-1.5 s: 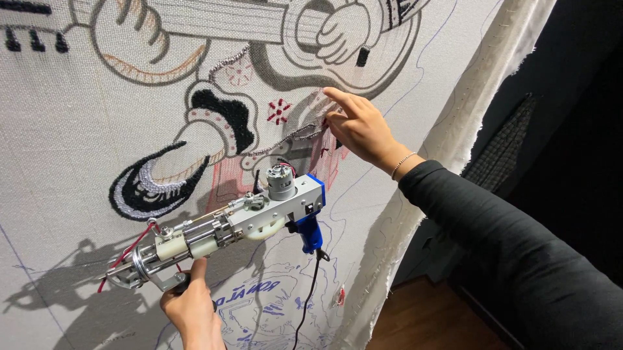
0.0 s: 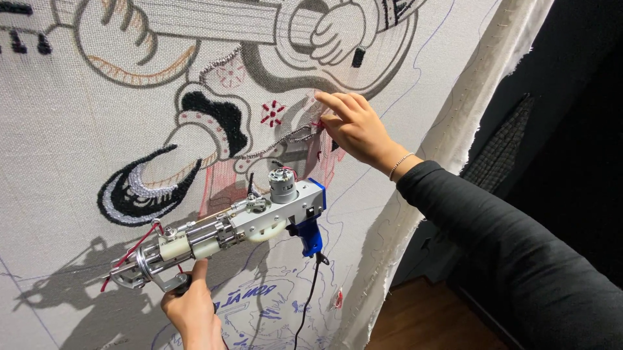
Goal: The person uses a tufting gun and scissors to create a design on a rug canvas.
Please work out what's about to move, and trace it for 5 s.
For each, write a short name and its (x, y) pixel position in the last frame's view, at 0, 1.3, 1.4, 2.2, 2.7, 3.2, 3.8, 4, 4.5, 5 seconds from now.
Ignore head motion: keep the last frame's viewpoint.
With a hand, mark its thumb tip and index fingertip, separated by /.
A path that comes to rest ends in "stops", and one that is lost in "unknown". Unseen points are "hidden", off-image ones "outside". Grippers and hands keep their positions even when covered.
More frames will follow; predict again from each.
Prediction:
right hand: (325, 128)/(326, 122) (328, 126)/(329, 118) (329, 126)/(332, 122) (335, 135)/(343, 130) (326, 128)/(327, 123) (328, 135)/(335, 130) (324, 126)/(325, 121) (325, 126)/(328, 121) (330, 135)/(330, 124) (321, 132)/(325, 126)

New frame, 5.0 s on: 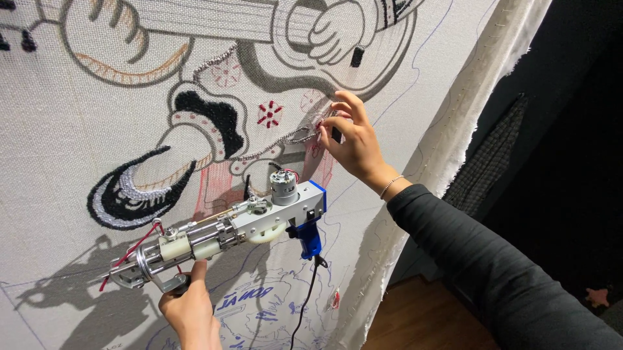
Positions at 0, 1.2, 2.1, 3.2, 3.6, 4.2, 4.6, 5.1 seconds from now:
right hand: (320, 131)/(324, 126) (323, 125)/(331, 123) (319, 122)/(328, 126) (320, 123)/(327, 128) (325, 129)/(332, 129) (314, 138)/(320, 136) (306, 126)/(312, 130) (318, 132)/(324, 136)

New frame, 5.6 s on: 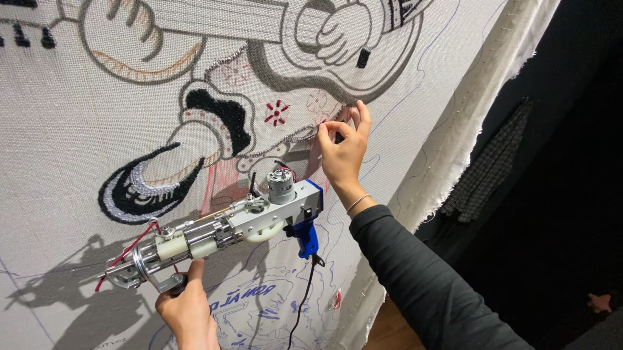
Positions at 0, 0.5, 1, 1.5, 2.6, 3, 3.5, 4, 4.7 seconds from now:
right hand: (321, 126)/(323, 128) (326, 127)/(332, 132) (335, 134)/(337, 136) (321, 124)/(325, 127) (322, 128)/(328, 132) (329, 131)/(334, 128) (320, 116)/(324, 124) (336, 134)/(341, 134) (324, 135)/(330, 138)

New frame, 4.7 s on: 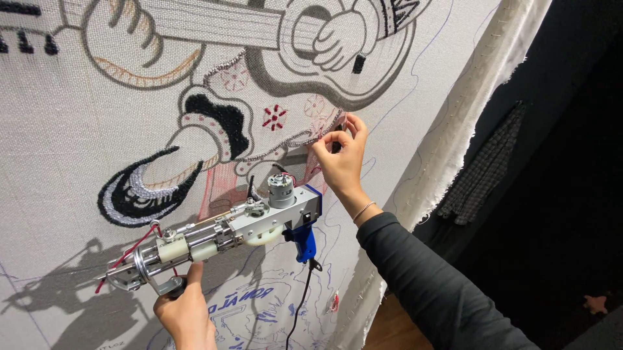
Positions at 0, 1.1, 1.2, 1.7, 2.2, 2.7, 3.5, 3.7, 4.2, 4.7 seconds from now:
right hand: (319, 141)/(325, 143) (317, 131)/(323, 133) (317, 128)/(322, 132) (328, 131)/(332, 133) (328, 127)/(333, 132) (324, 132)/(331, 130) (318, 133)/(325, 137) (324, 140)/(330, 141) (315, 129)/(321, 135) (326, 136)/(330, 135)

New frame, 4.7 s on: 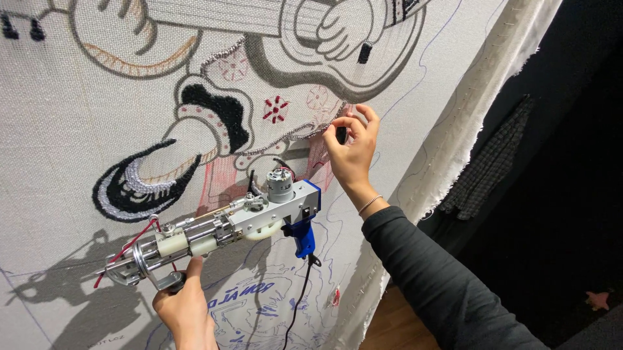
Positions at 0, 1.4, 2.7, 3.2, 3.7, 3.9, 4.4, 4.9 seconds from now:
silver and blue tufting gun: (240, 220) (211, 254) (290, 274) (326, 286) (325, 285) (327, 281) (327, 275) (361, 257)
left hand: (196, 259)/(192, 272) (162, 284)/(151, 290) (225, 282)/(227, 284) (274, 279)/(273, 277) (277, 281)/(276, 282) (279, 280)/(278, 282) (280, 277)/(282, 281) (305, 252)/(305, 252)
right hand: (331, 127)/(334, 126) (314, 174)/(322, 157) (329, 313)/(324, 309) (352, 330)/(357, 314) (358, 330)/(360, 319) (360, 328)/(362, 321) (368, 321)/(367, 314) unknown

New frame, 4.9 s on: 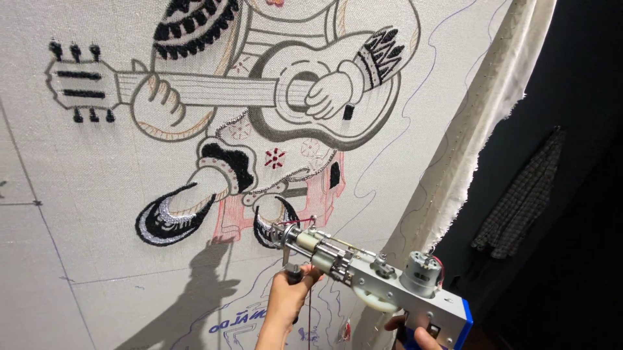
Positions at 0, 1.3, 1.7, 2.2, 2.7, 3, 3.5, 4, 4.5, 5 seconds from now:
silver and blue tufting gun: (368, 281) (422, 228) (423, 227) (422, 228) (425, 230) (425, 230) (422, 229) (422, 228) (419, 224) (410, 222)
left hand: (316, 272)/(317, 273) (360, 213)/(356, 218) (360, 212)/(357, 216) (360, 213)/(357, 219) (363, 217)/(358, 220) (363, 217)/(358, 220) (360, 216)/(357, 218) (359, 214)/(355, 215) (359, 213)/(355, 213) (354, 207)/(349, 208)

